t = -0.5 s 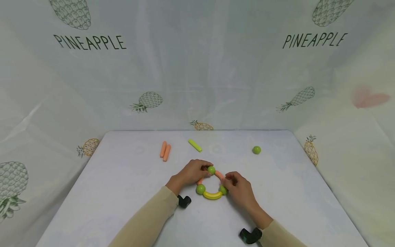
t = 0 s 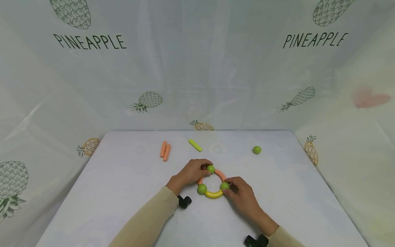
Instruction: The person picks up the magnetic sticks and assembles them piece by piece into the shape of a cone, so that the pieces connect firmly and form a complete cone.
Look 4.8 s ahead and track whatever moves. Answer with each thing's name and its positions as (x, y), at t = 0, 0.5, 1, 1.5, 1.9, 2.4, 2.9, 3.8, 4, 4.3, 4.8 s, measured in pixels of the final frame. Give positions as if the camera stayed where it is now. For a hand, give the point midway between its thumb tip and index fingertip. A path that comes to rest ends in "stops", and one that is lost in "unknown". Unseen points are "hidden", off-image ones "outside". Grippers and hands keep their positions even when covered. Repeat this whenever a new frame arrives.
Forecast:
left hand: (213, 171) (212, 169) (210, 169) (208, 168) (193, 156) (164, 145) (161, 149) (160, 150) (159, 150) (158, 150) (154, 151)
right hand: (225, 189) (225, 187) (228, 184) (227, 180) (227, 181) (227, 181) (227, 181) (227, 181) (227, 181) (227, 180) (230, 176)

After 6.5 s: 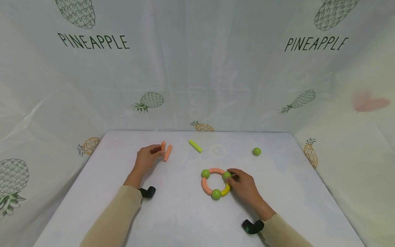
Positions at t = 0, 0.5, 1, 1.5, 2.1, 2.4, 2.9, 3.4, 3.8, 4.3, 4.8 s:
straight pink magnetic stick: (163, 148) (193, 161) (204, 164) (205, 166) (205, 165) (207, 164) (209, 162) (210, 161) (217, 159) stops
left hand: (162, 150) (194, 163) (206, 167) (207, 168) (203, 169) (196, 165) (178, 155) (168, 150) (165, 152) (167, 154) (162, 153)
right hand: (229, 177) (228, 178) (228, 178) (228, 177) (226, 180) (227, 183) (227, 185) (227, 187) (226, 190) stops

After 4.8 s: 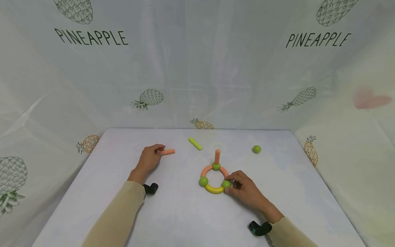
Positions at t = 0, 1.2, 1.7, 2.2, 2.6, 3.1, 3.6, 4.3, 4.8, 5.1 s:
ring of curved magnetic sticks and green balls: (215, 179) (215, 179) (215, 179) (215, 179) (215, 179) (215, 179) (212, 177) (211, 175) (211, 172) (211, 171)
straight pink magnetic stick: (217, 156) (217, 157) (217, 157) (217, 156) (217, 156) (217, 157) (220, 157) (222, 157) (226, 159) (226, 160)
straight pink magnetic stick: (167, 152) (171, 146) (186, 156) (199, 167) (205, 171) (205, 172) (202, 165) (202, 161) (205, 154) (207, 152)
left hand: (162, 151) (171, 149) (187, 159) (201, 171) (207, 175) (206, 181) (201, 174) (200, 169) (203, 162) (204, 160)
right hand: (226, 188) (226, 188) (225, 188) (226, 188) (226, 188) (226, 188) (222, 191) (226, 168) stops

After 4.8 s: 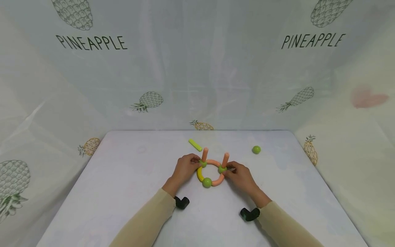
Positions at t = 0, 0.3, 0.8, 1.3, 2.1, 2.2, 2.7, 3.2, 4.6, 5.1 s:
straight pink magnetic stick: (225, 160) (226, 160) (226, 160) (226, 161) (227, 170) stops
straight pink magnetic stick: (204, 155) (206, 153) (207, 152) (207, 152) (214, 154) stops
left hand: (202, 163) (203, 161) (203, 161) (203, 161) (208, 161) (208, 161) (202, 156) (193, 144) (193, 146) (190, 144)
right hand: (226, 171) (225, 171) (225, 171) (224, 171) (226, 183) stops

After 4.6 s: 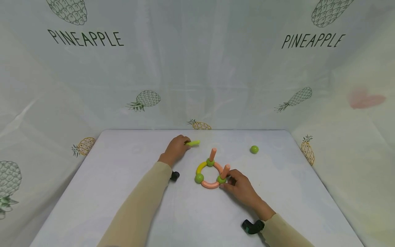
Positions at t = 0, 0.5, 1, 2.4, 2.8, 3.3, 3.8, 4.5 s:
straight lime green magnetic stick: (193, 143) (188, 141) (190, 149) (199, 170) stops
left hand: (191, 146) (187, 144) (190, 154) (201, 178) stops
right hand: (223, 185) (223, 184) (222, 184) (223, 183) (224, 178) (223, 175) stops

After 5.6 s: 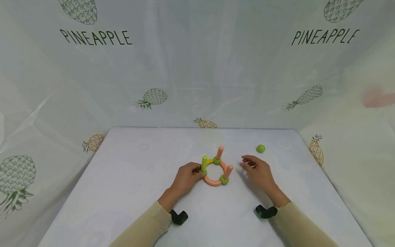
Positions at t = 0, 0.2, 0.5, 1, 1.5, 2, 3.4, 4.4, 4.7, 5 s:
green magnetic ball: (261, 148) (261, 148) (261, 148) (259, 149) (259, 149) (257, 146) (223, 146) (216, 153) stops
right hand: (244, 162) (258, 149) (267, 141) (264, 146) (262, 149) (260, 146) (225, 147) (217, 156) stops

